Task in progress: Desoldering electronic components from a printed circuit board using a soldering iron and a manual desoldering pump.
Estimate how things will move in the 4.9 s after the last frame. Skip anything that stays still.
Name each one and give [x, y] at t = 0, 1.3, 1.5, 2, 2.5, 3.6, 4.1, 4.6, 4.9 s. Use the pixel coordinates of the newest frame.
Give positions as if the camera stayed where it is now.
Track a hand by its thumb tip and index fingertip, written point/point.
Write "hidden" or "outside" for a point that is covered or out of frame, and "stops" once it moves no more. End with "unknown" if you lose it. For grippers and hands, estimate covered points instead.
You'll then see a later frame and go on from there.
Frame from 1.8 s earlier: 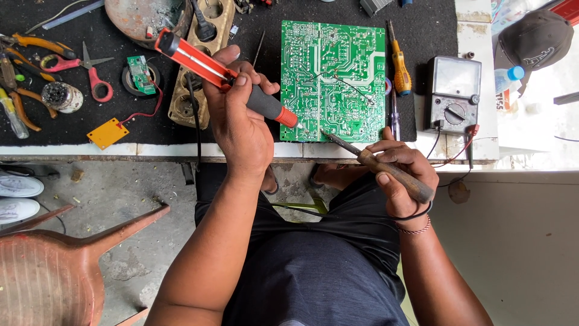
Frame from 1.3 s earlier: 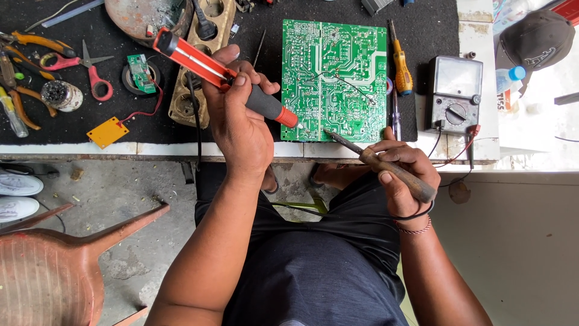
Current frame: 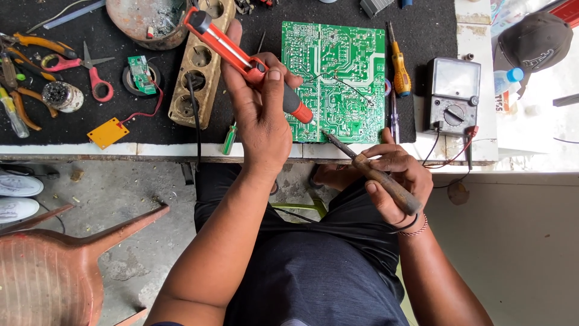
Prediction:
red and black desoldering pump: [252, 69] [281, 78] [258, 86] [242, 77] [266, 70] [292, 96] [262, 113] [268, 135] [266, 142]
wooden-handled soldering iron: [371, 171] [371, 172] [370, 172] [370, 172] [371, 172] [371, 172] [381, 163] [382, 161] [391, 144]
left hand: [272, 70]/[232, 30] [300, 78]/[294, 50] [228, 91]/[280, 99] [234, 69]/[249, 73] [290, 75]/[285, 56] [317, 96]/[314, 82] [288, 123]/[272, 100] [291, 131]/[279, 106] [287, 134]/[280, 117]
right hand: [372, 182]/[377, 170] [372, 185]/[374, 171] [371, 185]/[375, 173] [373, 182]/[376, 172] [373, 182]/[374, 171] [369, 181]/[372, 166] [381, 176]/[386, 160] [383, 173]/[389, 158] [389, 163]/[403, 145]

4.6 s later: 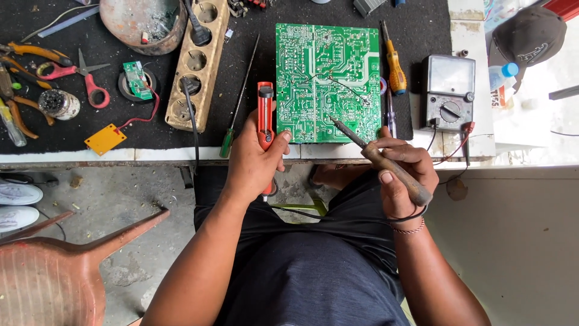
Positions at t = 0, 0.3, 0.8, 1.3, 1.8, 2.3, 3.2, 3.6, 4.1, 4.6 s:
red and black desoldering pump: [265, 138] [264, 143] [264, 136] [270, 138] [271, 140] [268, 142] [269, 136] [240, 109] [245, 64] [223, 94]
wooden-handled soldering iron: [380, 160] [388, 143] [353, 98] [358, 85] [362, 82] [362, 85] [360, 107] [361, 98] [363, 92] [375, 78]
left hand: [288, 133]/[276, 108] [285, 136]/[277, 119] [283, 120]/[280, 114] [294, 132]/[282, 122] [293, 132]/[283, 136] [291, 131]/[279, 117] [281, 131]/[277, 116] [253, 104]/[238, 84] [254, 96]/[240, 58] [303, 125]/[291, 103]
right hand: [381, 172]/[386, 157] [386, 162]/[400, 143] [319, 133]/[339, 113] [326, 123]/[341, 102] [323, 122]/[343, 96] [322, 125]/[343, 100] [324, 144]/[341, 123] [327, 134]/[343, 113] [330, 131]/[346, 108] [332, 119]/[355, 91]

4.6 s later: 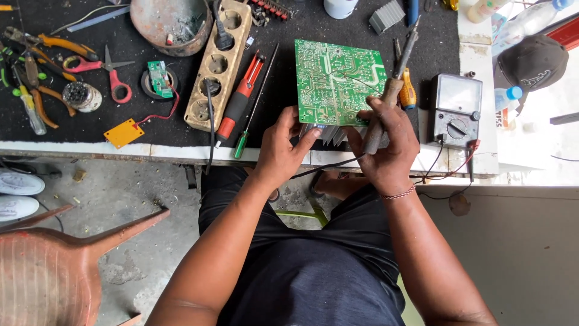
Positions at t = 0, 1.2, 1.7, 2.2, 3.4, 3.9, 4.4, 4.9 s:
wooden-handled soldering iron: [392, 91] [386, 111] [417, 96] [409, 146] [394, 149] [358, 169] [348, 166] [343, 168]
large green circuit board: [343, 84] [341, 85] [343, 71] [335, 72] [328, 73] [326, 72] [325, 75] [324, 76]
left hand: [318, 131]/[307, 110] [310, 130]/[302, 119] [327, 108]/[324, 84] [312, 123]/[318, 98] [326, 139]/[298, 103] [327, 138]/[298, 103] [324, 138]/[297, 104] [321, 137]/[295, 105]
right hand: [347, 127]/[373, 102] [346, 145]/[369, 123] [368, 131]/[395, 110] [382, 179]/[398, 160] [376, 193]/[393, 159] [361, 199]/[373, 168] [353, 196]/[361, 165] [346, 197]/[354, 167]

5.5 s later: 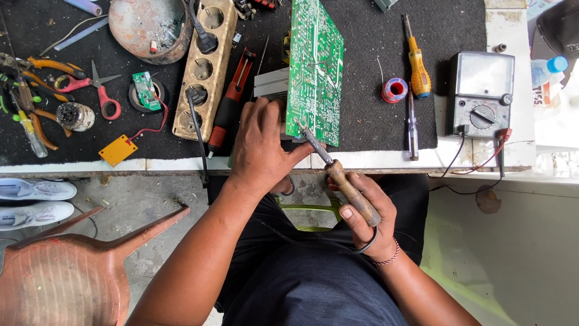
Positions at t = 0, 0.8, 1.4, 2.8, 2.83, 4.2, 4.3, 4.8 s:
wooden-handled soldering iron: [338, 175] [338, 176] [341, 187] [329, 195] [329, 194] [334, 195] stops
left hand: [313, 143]/[284, 112] [309, 143]/[284, 111] [307, 145]/[281, 117] [296, 142]/[283, 114] [293, 140]/[283, 111] [292, 133]/[279, 122] stops
right hand: [343, 209]/[351, 177] [344, 209]/[352, 177] [341, 224]/[353, 191] [327, 229]/[338, 198] [327, 229]/[338, 197] [328, 231]/[342, 195] [329, 232]/[342, 195] [334, 233]/[346, 192]

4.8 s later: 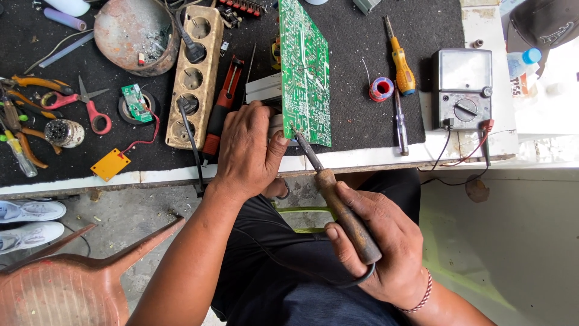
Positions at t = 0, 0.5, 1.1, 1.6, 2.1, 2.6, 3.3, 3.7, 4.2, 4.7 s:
wooden-handled soldering iron: [333, 193] [332, 192] [331, 192] [331, 193] [345, 194] [389, 177] [424, 177] [441, 161] [421, 57] [435, 64]
large green circuit board: [306, 75] [306, 75] [305, 75] [306, 74] [306, 75] [308, 74] [331, 75] [324, 82] [321, 87] [322, 82]
red spool of solder wire: [381, 89] [381, 89] [381, 89] [381, 89] [381, 89] [381, 89] [381, 89] [381, 89] [385, 88] [407, 101]
left hand: [286, 136]/[271, 127] [286, 135]/[271, 126] [286, 135]/[271, 128] [286, 135]/[271, 128] [286, 136]/[271, 128] [283, 134]/[278, 119] [309, 134]/[304, 112] [298, 138]/[286, 126] [293, 152]/[276, 137] [297, 141]/[279, 129]
right hand: [333, 230]/[342, 189] [332, 229]/[341, 192] [329, 230]/[341, 193] [329, 230]/[340, 191] [342, 233]/[356, 195] [380, 215]/[400, 179] [405, 218]/[424, 196] [418, 199]/[444, 174] [387, 102]/[400, 80] [400, 109]/[412, 91]

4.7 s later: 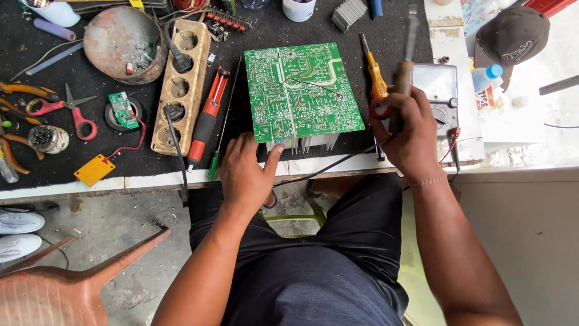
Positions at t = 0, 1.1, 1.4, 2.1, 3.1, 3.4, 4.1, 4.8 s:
wooden-handled soldering iron: [404, 77] [346, 155] [348, 145] [339, 30] [328, 89] [307, 92] [340, 85] [347, 113]
large green circuit board: [302, 92] [290, 92] [290, 92] [290, 92] [290, 92] [290, 92] [293, 94] [295, 98]
red spool of solder wire: [380, 110] [282, 212] [256, 200] [180, 89] [223, 92] [223, 96] [220, 106] [220, 106]
left hand: [279, 147]/[262, 136] [295, 218]/[297, 182] [282, 206]/[274, 175] [184, 95]/[201, 71] [224, 96]/[221, 72] [232, 107]/[238, 75] [239, 133]/[242, 120] [252, 157]/[254, 150]
right hand: [375, 118]/[384, 101] [316, 201]/[335, 199] [317, 195]/[338, 191] [309, 81]/[332, 68] [305, 136]/[317, 130] [290, 136]/[298, 132] [308, 124]/[324, 114] [344, 147]/[357, 111]

